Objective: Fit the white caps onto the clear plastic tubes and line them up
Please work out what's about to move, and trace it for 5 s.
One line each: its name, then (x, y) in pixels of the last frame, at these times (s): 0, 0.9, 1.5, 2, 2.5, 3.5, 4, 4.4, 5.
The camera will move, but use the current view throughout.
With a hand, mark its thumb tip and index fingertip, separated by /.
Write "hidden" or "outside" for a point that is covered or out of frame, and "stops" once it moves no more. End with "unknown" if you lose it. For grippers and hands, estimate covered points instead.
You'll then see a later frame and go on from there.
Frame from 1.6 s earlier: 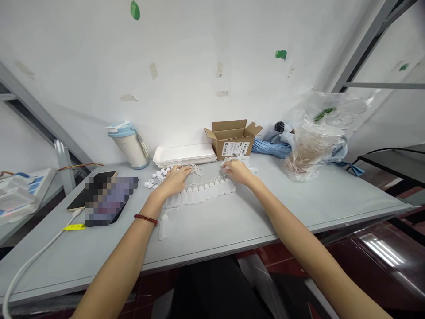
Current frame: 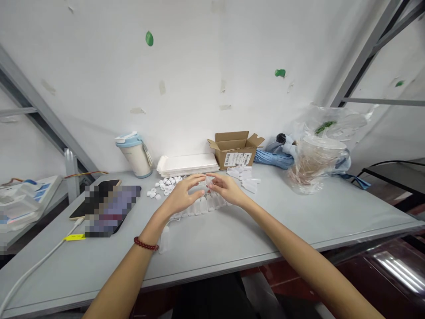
clear plastic tube: (208, 183) (205, 183) (199, 193) (176, 248) (172, 238) stops
white nozzle cap: (205, 177) (202, 176) (197, 185) (175, 234) (173, 225) stops
left hand: (205, 190)/(210, 178) (206, 185)/(205, 175) (202, 202)/(200, 190) (175, 262)/(176, 243) (169, 251)/(172, 224) (164, 250)/(166, 222) (162, 254)/(164, 225) (183, 193)/(187, 192) (191, 173)/(200, 170)
right hand: (209, 185)/(205, 175) (206, 186)/(208, 182) (199, 195)/(199, 192) (187, 251)/(179, 246) (185, 251)/(178, 245) (184, 260)/(169, 254) (183, 262)/(169, 252) (215, 184)/(206, 186) (234, 173)/(228, 173)

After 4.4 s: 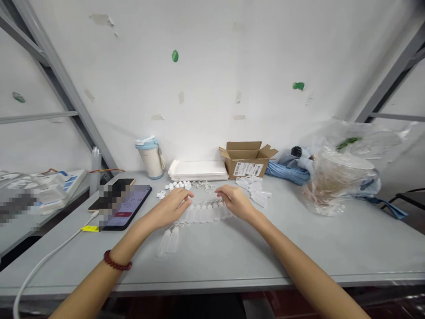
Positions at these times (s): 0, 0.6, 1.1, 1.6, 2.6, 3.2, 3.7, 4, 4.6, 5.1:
clear plastic tube: hidden hidden (240, 184) (212, 189) (213, 192) (214, 191) (218, 192) (217, 194) (211, 197) (188, 241)
white nozzle cap: hidden hidden (196, 180) (206, 181) (212, 186) (212, 181) (216, 181) (215, 184) (210, 190) (190, 229)
left hand: (191, 199)/(195, 198) (201, 180)/(210, 177) (195, 181)/(196, 184) (205, 183)/(205, 183) (210, 191)/(215, 189) (213, 191)/(215, 186) (217, 199)/(219, 188) (216, 200)/(219, 190) (214, 205)/(218, 197) (189, 257)/(192, 234)
right hand: (223, 193)/(214, 194) (244, 183)/(237, 182) (244, 185)/(239, 180) (211, 195)/(212, 186) (213, 194)/(210, 186) (215, 191)/(212, 187) (217, 190)/(217, 184) (216, 189)/(215, 187) (209, 196)/(211, 195) (189, 240)/(189, 241)

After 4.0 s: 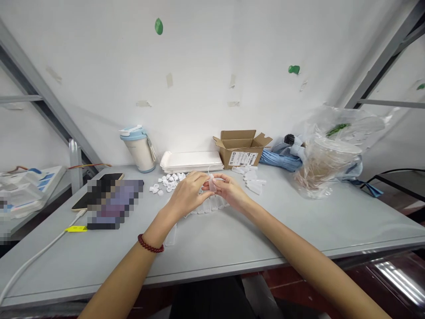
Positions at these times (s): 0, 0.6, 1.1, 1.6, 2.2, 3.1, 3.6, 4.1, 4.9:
clear plastic tube: (212, 184) (206, 188) (185, 234) (178, 233) (180, 229) (177, 236) stops
clear plastic tube: hidden hidden hidden hidden hidden hidden hidden (233, 173) (211, 183)
white nozzle cap: (210, 175) (206, 181) (187, 222) (180, 222) (181, 219) (180, 224) stops
left hand: (212, 191)/(215, 181) (211, 196)/(214, 187) (187, 248)/(190, 226) (181, 248)/(183, 225) (186, 240)/(187, 220) (186, 182)/(196, 179) (186, 183)/(195, 181) (185, 183)/(193, 183) (207, 180)/(208, 178)
right hand: (211, 180)/(210, 178) (205, 187)/(206, 186) (186, 232)/(187, 233) (187, 241)/(185, 238) (191, 234)/(186, 231) (241, 175)/(235, 168) (237, 177)/(232, 174) (235, 176)/(230, 173) (206, 190)/(211, 188)

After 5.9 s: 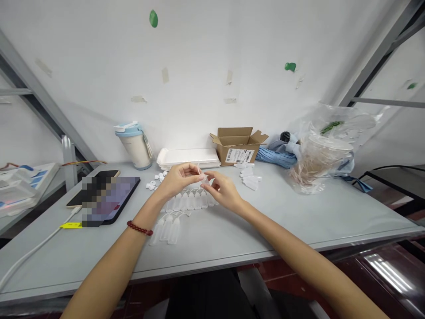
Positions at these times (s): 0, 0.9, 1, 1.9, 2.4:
clear plastic tube: (205, 179) (206, 176) (206, 177) (201, 193) (185, 234)
white nozzle cap: (199, 168) (203, 167) (203, 168) (201, 182) (187, 222)
left hand: (206, 177)/(202, 175) (201, 177)/(201, 170) (199, 172)/(198, 165) (202, 198)/(209, 184) (180, 241)/(188, 221)
right hand: (203, 185)/(203, 175) (205, 179)/(209, 175) (206, 179)/(210, 176) (200, 185)/(208, 185) (200, 218)/(190, 225)

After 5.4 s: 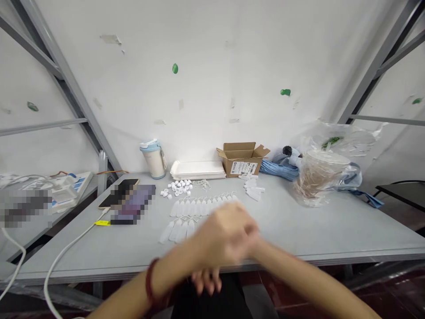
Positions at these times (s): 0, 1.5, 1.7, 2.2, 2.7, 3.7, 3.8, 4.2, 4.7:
clear plastic tube: hidden (247, 185) (246, 185) (246, 181) (213, 191) (213, 192) (214, 191) (213, 195) (214, 196)
white nozzle cap: hidden (194, 174) (194, 174) (193, 174) (204, 180) (209, 186) (209, 183) (209, 187) (214, 189)
left hand: (262, 251)/(265, 239) (193, 179)/(193, 176) (194, 180)/(192, 178) (194, 176)/(192, 177) (209, 186)/(209, 187) (211, 191)/(210, 191) (211, 190)/(212, 191) (209, 191)/(210, 194) (218, 203)/(221, 190)

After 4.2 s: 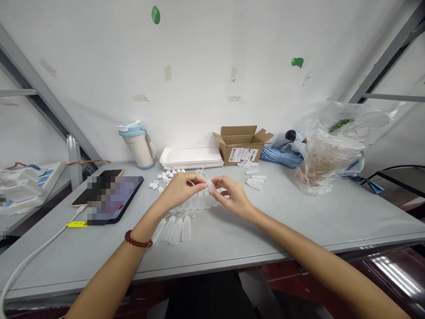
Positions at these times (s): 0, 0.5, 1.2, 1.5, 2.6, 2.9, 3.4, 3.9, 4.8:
clear plastic tube: (211, 187) (212, 188) (195, 232) stops
clear plastic tube: hidden hidden hidden hidden hidden hidden hidden (250, 182) (231, 177)
white nozzle cap: (205, 178) (212, 180) (196, 219) stops
left hand: (207, 183)/(207, 186) (217, 196)/(220, 182) (192, 241)/(200, 218) (189, 239)/(197, 225) (187, 176)/(195, 176) (184, 182)/(196, 180) (184, 175)/(195, 173) (186, 183)/(199, 183) (195, 174)/(202, 172)
right hand: (211, 191)/(211, 185) (212, 187)/(216, 182) (206, 221)/(207, 230) (206, 230)/(203, 234) (247, 174)/(245, 176) (253, 177)/(252, 176) (254, 177)/(255, 177) (253, 184)/(254, 183) (233, 180)/(233, 177)

